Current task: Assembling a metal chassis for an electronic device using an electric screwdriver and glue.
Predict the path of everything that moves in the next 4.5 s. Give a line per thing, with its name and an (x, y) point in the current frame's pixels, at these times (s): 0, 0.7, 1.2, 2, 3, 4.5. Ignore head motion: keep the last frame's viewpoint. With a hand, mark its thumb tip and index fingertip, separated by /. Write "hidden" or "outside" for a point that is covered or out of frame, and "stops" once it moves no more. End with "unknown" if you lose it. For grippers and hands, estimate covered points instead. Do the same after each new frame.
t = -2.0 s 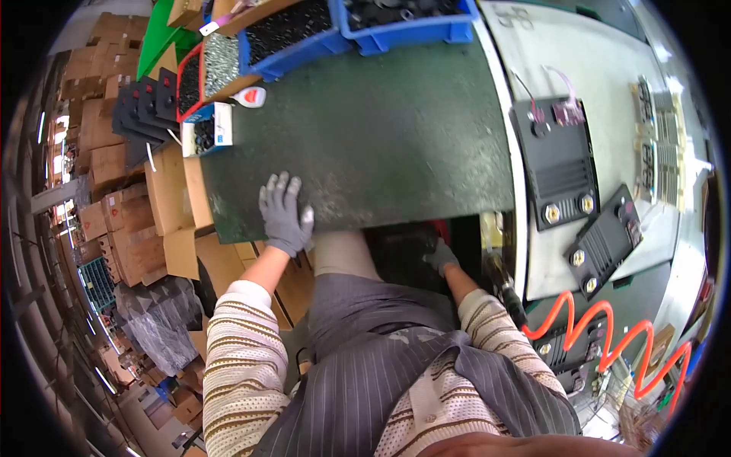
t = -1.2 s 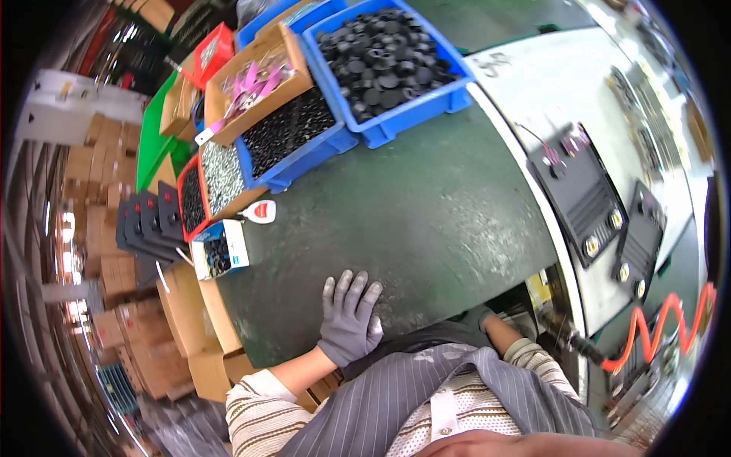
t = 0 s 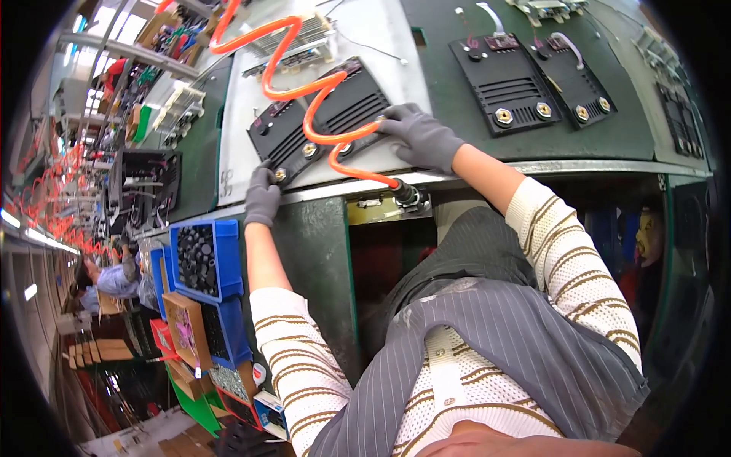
black front panel with brass terminals: (283, 139) (318, 134) stops
black front panel with brass terminals: (346, 109) (344, 115) (344, 120) (341, 119) (380, 119) (380, 119)
pink-sleeved metal strip: hidden hidden hidden hidden (193, 352) (198, 369)
left hand: (273, 185)/(274, 177) (373, 175)/(367, 162) (372, 172)/(367, 157) (373, 168)/(370, 157) (331, 154)/(326, 139) (192, 371)/(193, 374)
right hand: (400, 146)/(382, 127) (457, 130)/(456, 113) (489, 127)/(485, 111) (484, 101)/(483, 94) (397, 109)/(393, 98) (474, 78)/(470, 84)

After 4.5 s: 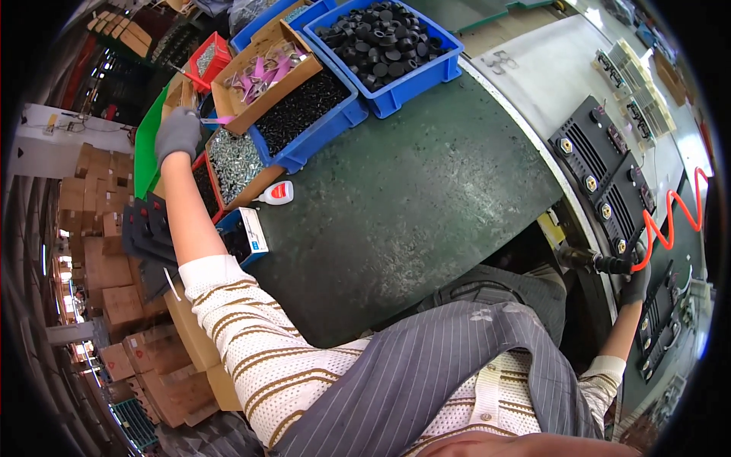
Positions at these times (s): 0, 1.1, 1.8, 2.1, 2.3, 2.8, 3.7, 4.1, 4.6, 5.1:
pink-sleeved metal strip: (217, 120) (245, 84) (466, 134) (562, 122) (590, 167) (603, 168) hidden hidden hidden (602, 165)
pink-sleeved metal strip: hidden (257, 73) (470, 152) stops
left hand: (201, 113)/(197, 116) (248, 95)/(239, 93) (437, 136)/(437, 128) (525, 103)/(521, 95) (586, 150)/(575, 138) (603, 161)/(595, 151) (608, 157)/(601, 150) (567, 152)/(569, 123) (423, 162)/(405, 139) (444, 159)/(440, 144)
right hand: (641, 247)/(635, 245) (641, 244)/(635, 235) (648, 248)/(642, 240) (654, 228)/(652, 208) (629, 208)/(628, 189) (596, 189)/(586, 173) (596, 172)/(595, 161) (591, 180)/(596, 172) (616, 182)/(615, 177) (643, 242)/(641, 222)

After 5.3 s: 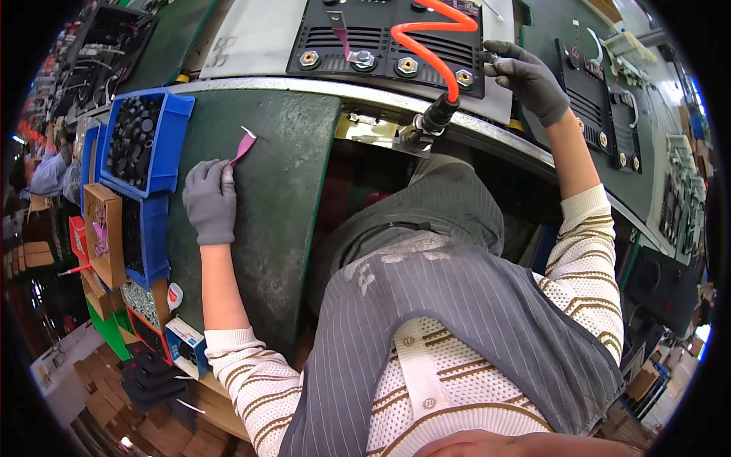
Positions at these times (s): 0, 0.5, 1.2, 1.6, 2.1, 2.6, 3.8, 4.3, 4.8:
pink-sleeved metal strip: (243, 147) (408, 67) (454, 58) (457, 62) hidden hidden hidden (477, 45) (477, 45)
left hand: (233, 168)/(223, 162) (382, 62)/(372, 59) (467, 50)/(454, 40) (462, 49)/(454, 40) (459, 43)/(452, 37) (458, 43)/(453, 31) (327, 94)/(327, 70) (321, 115)/(304, 71) (311, 125)/(293, 78)
right hand: (505, 63)/(487, 47) (519, 69)/(508, 52) (479, 74)/(466, 57) (470, 78)/(460, 70) (467, 74)/(460, 64) (457, 77)/(465, 68) (438, 70)/(447, 65) (476, 78)/(492, 87) (627, 344)/(635, 352)

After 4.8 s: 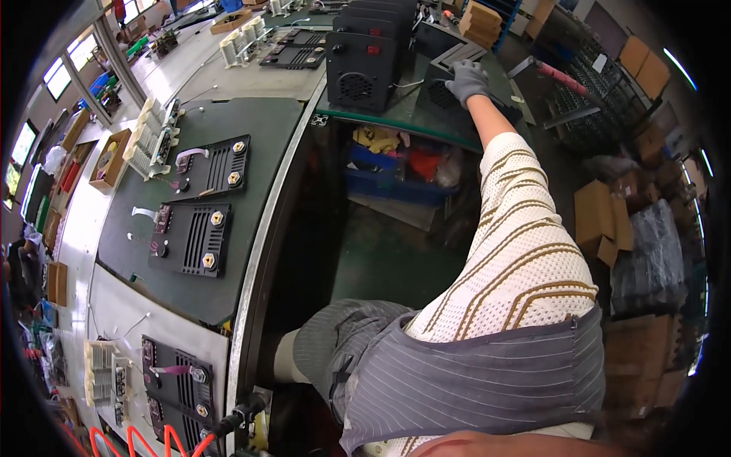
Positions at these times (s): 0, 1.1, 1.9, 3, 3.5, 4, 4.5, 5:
gray vented metal chassis: (468, 97) (454, 82) (223, 377) outside outside stops
gray vented metal chassis: (463, 63) (450, 51) hidden outside stops
left hand: (267, 451)/outside (268, 453)/outside outside/(173, 451) outside (396, 456)/outside outside stops
right hand: (448, 81)/(456, 64) (435, 68)/(440, 57) (315, 330)/(294, 321) outside/(252, 453) outside outside outside outside

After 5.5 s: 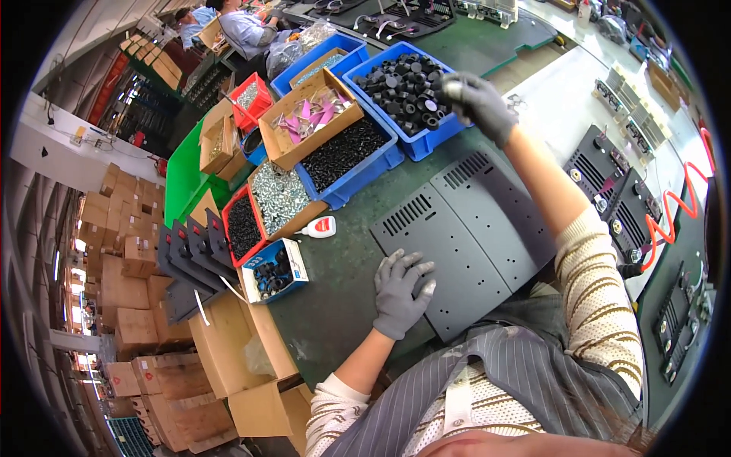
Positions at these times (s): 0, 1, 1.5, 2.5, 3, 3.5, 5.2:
pneumatic screwdriver: (615, 275) (615, 275) (615, 275) (615, 275) (615, 275) (599, 274) (526, 288)
handful of black rubber feet: (457, 101) (435, 249) (440, 243) (428, 252) stops
handful of silver screws: hidden hidden hidden hidden (278, 184) (259, 196) (446, 303)
left hand: (433, 283)/(432, 267) (447, 258)/(440, 228) (450, 248)/(444, 214) (274, 210)/(262, 196) (290, 188)/(278, 177) (252, 185)/(252, 185) (441, 279)/(455, 271)
right hand: (450, 87)/(444, 85) (492, 239)/(489, 209) (494, 225)/(488, 207) (496, 228)/(494, 208) (594, 293)/(592, 294) (592, 283)/(600, 263) (552, 267)/(536, 229)

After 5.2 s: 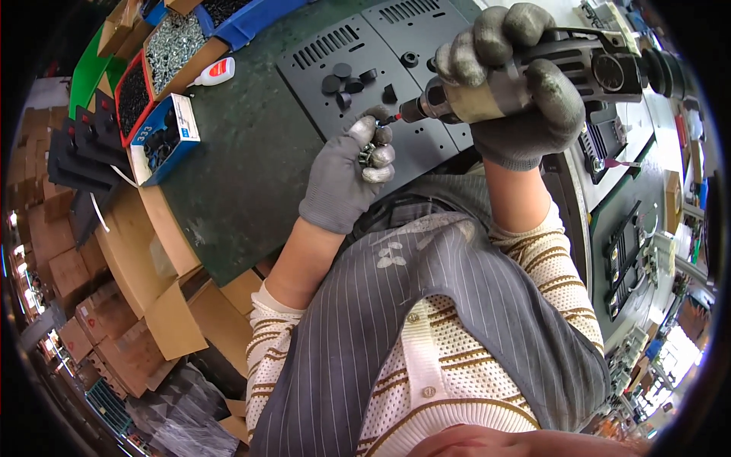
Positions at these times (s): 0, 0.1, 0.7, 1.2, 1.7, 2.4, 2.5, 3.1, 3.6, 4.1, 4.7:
pneumatic screwdriver: (537, 82) (542, 93) (551, 82) (486, 25) outside (251, 2) (251, 3) outside (427, 13) (493, 44) (465, 9)
round black rubber foot: (330, 85) (330, 85) (330, 85) (325, 84) (281, 70) (294, 70) (299, 66) (289, 67) (289, 67) (289, 67) hidden
round black rubber foot: (342, 71) (342, 71) (342, 71) (342, 71) (342, 71) (342, 71) (342, 71) (342, 71) (342, 71) (342, 71) (328, 48)
handful of silver screws: (369, 152) (374, 153) (383, 158) hidden hidden hidden hidden hidden hidden hidden hidden
left hand: (362, 119)/(382, 111) (368, 118)/(389, 111) (383, 121)/(409, 119) (332, 97)/(324, 78) (299, 74)/(288, 62) (316, 68)/(300, 62) (318, 64)/(302, 60) (255, 60)/(263, 54) (289, 100)/(306, 142) (344, 88)/(354, 131) (340, 46)/(325, 38)
right hand: (557, 85)/(531, 29) (547, 105)/(531, 48) (585, 104)/(555, 63) (513, 29)/outside outside (243, 18)/(245, 4) (252, 12)/outside outside outside (486, 41)/(443, 2) outside

